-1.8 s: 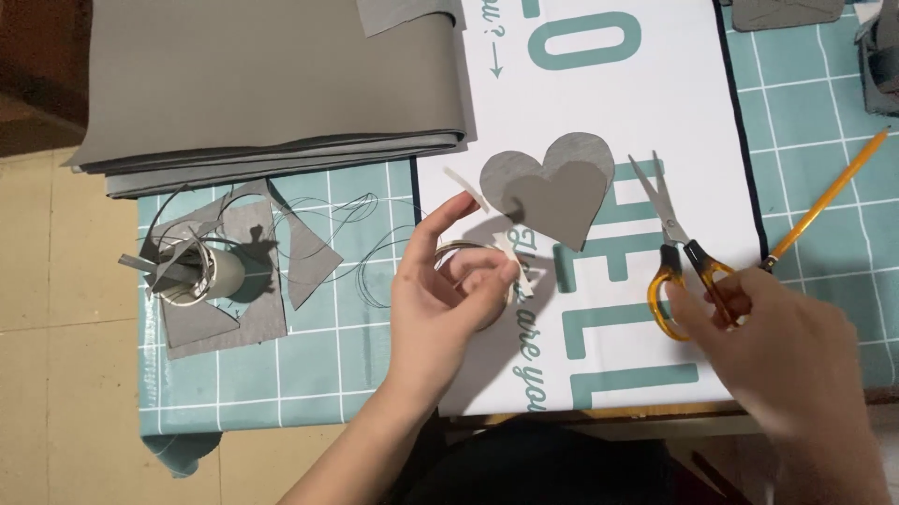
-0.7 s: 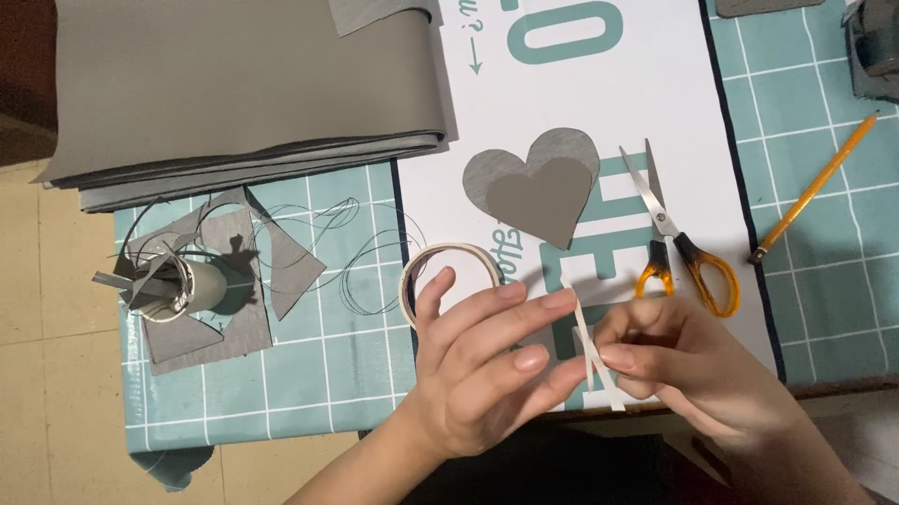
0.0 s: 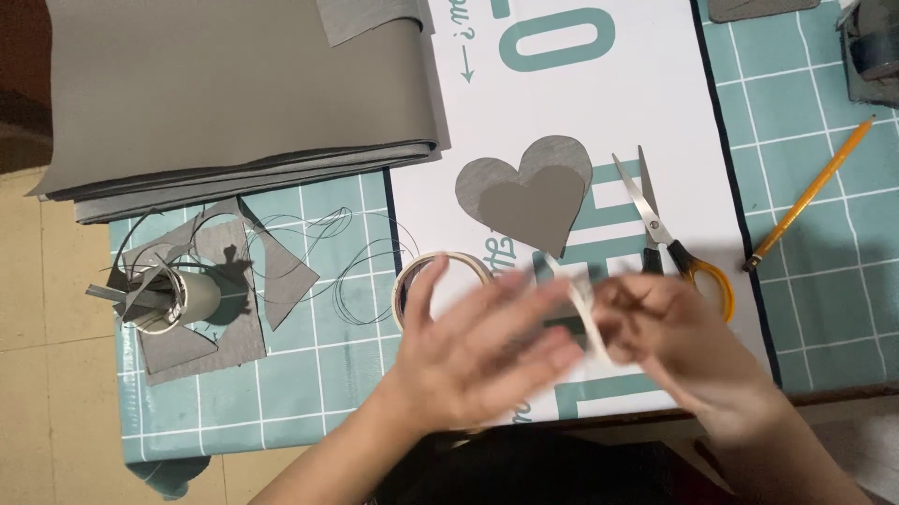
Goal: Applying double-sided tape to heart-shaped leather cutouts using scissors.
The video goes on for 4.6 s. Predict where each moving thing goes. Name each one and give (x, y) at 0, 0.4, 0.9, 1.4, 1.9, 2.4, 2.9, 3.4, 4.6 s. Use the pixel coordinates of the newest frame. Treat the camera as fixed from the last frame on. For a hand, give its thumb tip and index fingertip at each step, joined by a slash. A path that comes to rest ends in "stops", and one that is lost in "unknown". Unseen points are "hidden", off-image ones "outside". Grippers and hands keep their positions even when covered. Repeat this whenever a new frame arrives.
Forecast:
smaller gray leather heart: (535, 206) (555, 202) (573, 202) (652, 241) (644, 229) (643, 228) (651, 235) (653, 236) (641, 261)
white double-sided tape strip: (594, 330) (664, 193) (689, 222) (668, 269) (638, 254) (638, 243) (637, 249) (632, 253) (614, 256)
white double-sided tape strip: (560, 274) (550, 139) (465, 114) (512, 176) (527, 187) (542, 187) (548, 190) (549, 196) (538, 203)
left hand: (581, 341)/(568, 341) (542, 225)/(584, 154) (527, 215)/(379, 108) (561, 284)/(396, 164) (557, 284)/(423, 170) (565, 287)/(437, 165) (574, 293)/(441, 164) (564, 290)/(447, 166) (573, 311)/(433, 169)
right hand: (590, 311)/(565, 307) (684, 202)/(668, 206) (706, 241)/(676, 243) (691, 281)/(685, 291) (648, 270)/(642, 271) (641, 247)/(650, 266) (639, 256)/(646, 262) (629, 253)/(642, 258) (675, 230)/(671, 222)

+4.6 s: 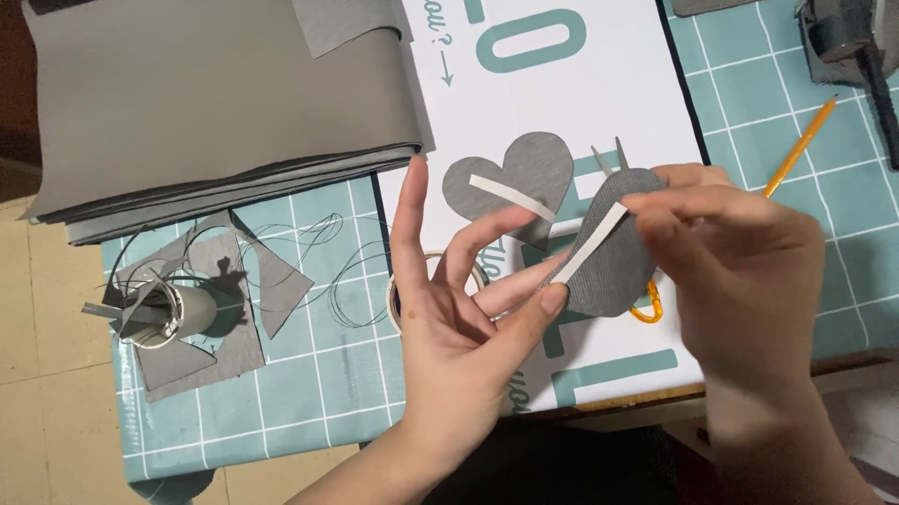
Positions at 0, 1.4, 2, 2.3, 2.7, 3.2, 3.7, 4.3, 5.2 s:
smaller gray leather heart: (615, 245) (612, 281) (604, 287) (584, 288) (575, 296) (558, 289) (558, 289) (565, 289) (600, 296)
white double-sided tape strip: (590, 243) (593, 269) (578, 268) (558, 272) (548, 275) (521, 277) (521, 277) (536, 291) (558, 311)
white double-sided tape strip: (513, 195) (519, 217) (508, 213) (490, 211) (453, 211) (513, 313) (561, 380) (653, 366) (626, 300)
left hand: (553, 295)/(413, 170) (557, 314)/(420, 174) (546, 311)/(425, 177) (526, 309)/(424, 186) (485, 298)/(407, 201) (502, 328)/(486, 260) (534, 366)/(547, 326) (550, 301)/(538, 235) (546, 289)/(554, 272)
right hand: (645, 214)/(642, 208) (632, 221)/(643, 236) (614, 232)/(614, 287) (593, 241)/(573, 249) (586, 261)/(574, 204) (569, 271)/(559, 261) (583, 381)/(586, 382) (693, 375)/(693, 367) (671, 308)/(658, 295)

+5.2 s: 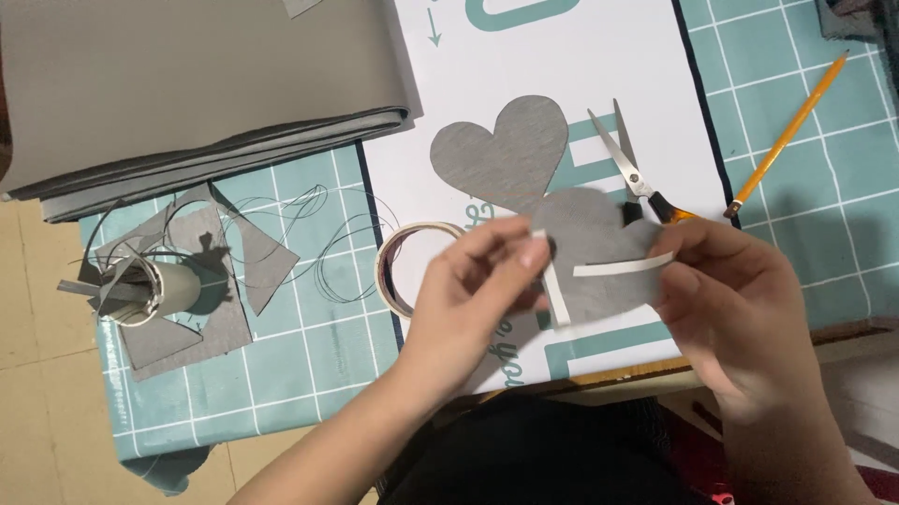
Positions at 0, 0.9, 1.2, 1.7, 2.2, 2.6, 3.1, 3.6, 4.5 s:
smaller gray leather heart: (594, 261) (598, 237) (600, 237) (602, 237) (583, 242) (589, 250) (561, 222) (522, 99) (494, 120)
white double-sided tape strip: (551, 279) (554, 255) (554, 255) (548, 258) (525, 262) (529, 278) (513, 240) (475, 118) (458, 142)
white double-sided tape strip: (622, 267) (609, 294) (608, 294) (614, 296) (619, 289) (633, 294) (585, 264) (529, 149) (521, 157)
left hand: (537, 255)/(547, 239) (553, 296)/(564, 276) (555, 299)/(567, 279) (582, 307)/(589, 289) (563, 309)/(561, 310) (572, 325)/(565, 323) (545, 283)/(547, 278) (523, 155)/(505, 133) (501, 145)/(490, 136)
right hand: (670, 273)/(656, 261) (641, 283)/(668, 292) (641, 285)/(667, 290) (641, 288)/(665, 294) (798, 211)/(760, 228) (589, 314)/(663, 185) (574, 283)/(625, 173) (551, 154)/(548, 113) (544, 157)/(565, 172)

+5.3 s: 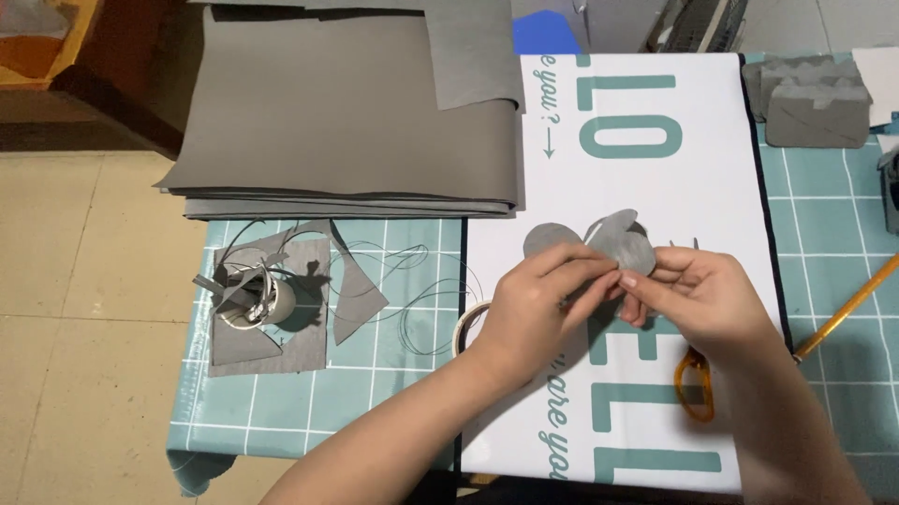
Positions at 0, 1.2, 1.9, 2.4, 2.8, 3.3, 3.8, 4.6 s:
smaller gray leather heart: (621, 245) (615, 245) (614, 250) (621, 282) (624, 308) (620, 312) (622, 318) (642, 261)
white double-sided tape strip: (594, 231) (590, 229) (593, 232) (603, 254) (602, 286) (593, 289) (594, 293) (604, 231)
white double-sided tape strip: hidden hidden hidden (610, 345) (606, 340) (601, 334) (599, 337) (626, 290)
left hand: (612, 279)/(612, 267) (598, 284)/(599, 270) (599, 282)/(591, 277) (593, 297)/(589, 307) (610, 346)/(594, 353) (629, 434)/(638, 417) outside (596, 256)/(580, 201)
right hand: (624, 282)/(612, 282) (621, 283)/(612, 290) (621, 285)/(620, 307) (593, 416)/(595, 362) (623, 353)/(633, 370) (640, 349)/(627, 359) (638, 358)/(625, 372) (678, 300)/(672, 352)

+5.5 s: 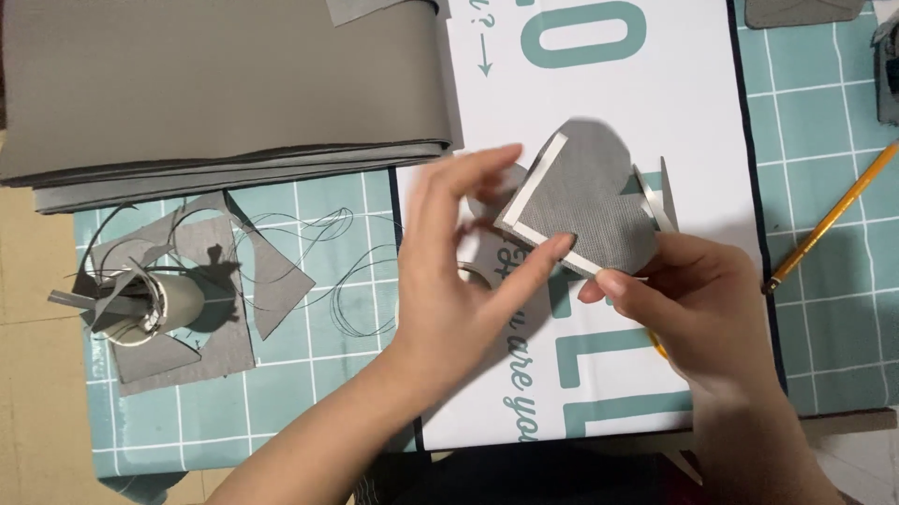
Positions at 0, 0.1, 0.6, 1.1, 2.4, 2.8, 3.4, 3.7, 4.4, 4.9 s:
smaller gray leather heart: (583, 203) (599, 222) (592, 210) (586, 208) (585, 217) (581, 216) (579, 214) (583, 211) (588, 210) (648, 196)
white double-sided tape strip: (535, 178) (543, 194) (548, 176) (539, 180) (533, 192) (532, 185) (529, 183) (532, 183) (542, 175) (631, 145)
white double-sided tape strip: (553, 248) (570, 249) (548, 253) (541, 248) (545, 264) (540, 255) (536, 251) (538, 252) (543, 243) (587, 207)
left hand: (565, 240)/(515, 158) (580, 251)/(575, 216) (591, 271)/(578, 306) (589, 265)/(546, 314) (594, 284)/(592, 306) (586, 275)/(576, 294) (583, 270)/(526, 314) (588, 274)/(486, 308) (580, 274)/(576, 262) (590, 271)/(588, 252)
right hand: (603, 282)/(603, 275) (611, 278)/(605, 256) (599, 298)/(598, 282) (592, 285)/(595, 289) (597, 297)/(610, 305) (601, 294)/(608, 301) (600, 299)/(598, 293) (597, 299)/(596, 290) (597, 284)/(603, 293) (620, 255)/(653, 320)

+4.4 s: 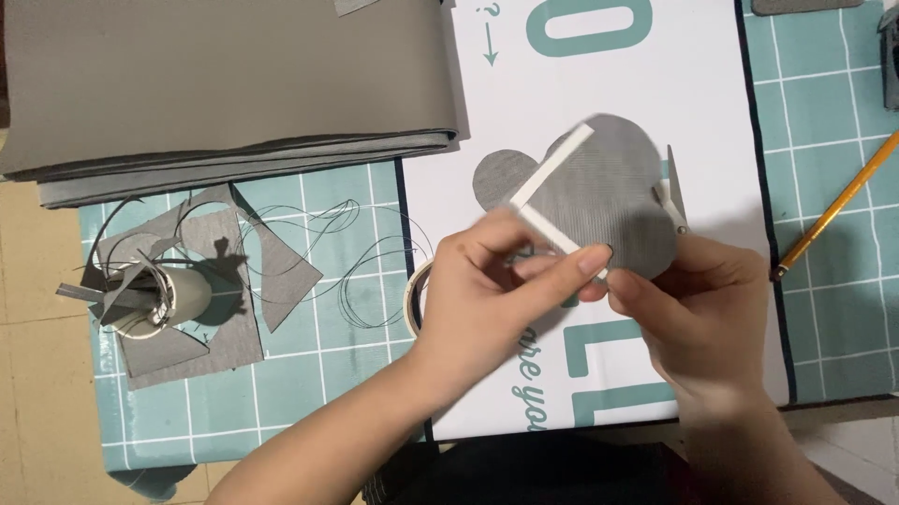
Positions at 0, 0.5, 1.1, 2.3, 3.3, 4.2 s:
smaller gray leather heart: (598, 199) (659, 183) (655, 200) (659, 201) (644, 205) (649, 239)
white double-sided tape strip: (552, 164) (641, 133) (642, 152) (647, 152) (619, 159) (596, 232)
white double-sided tape strip: (553, 233) (597, 196) (594, 207) (596, 210) (582, 212) (273, 244)
left hand: (593, 261)/(588, 250) (603, 259)/(600, 240) (596, 252)/(597, 252) (597, 255)/(592, 252) (584, 258)/(587, 258) (240, 256)/(253, 261)
right hand: (606, 274)/(612, 283) (629, 245)/(663, 309) (623, 253)/(665, 310) (619, 255)/(647, 304) (620, 262)/(638, 308) (702, 278)/(703, 300)

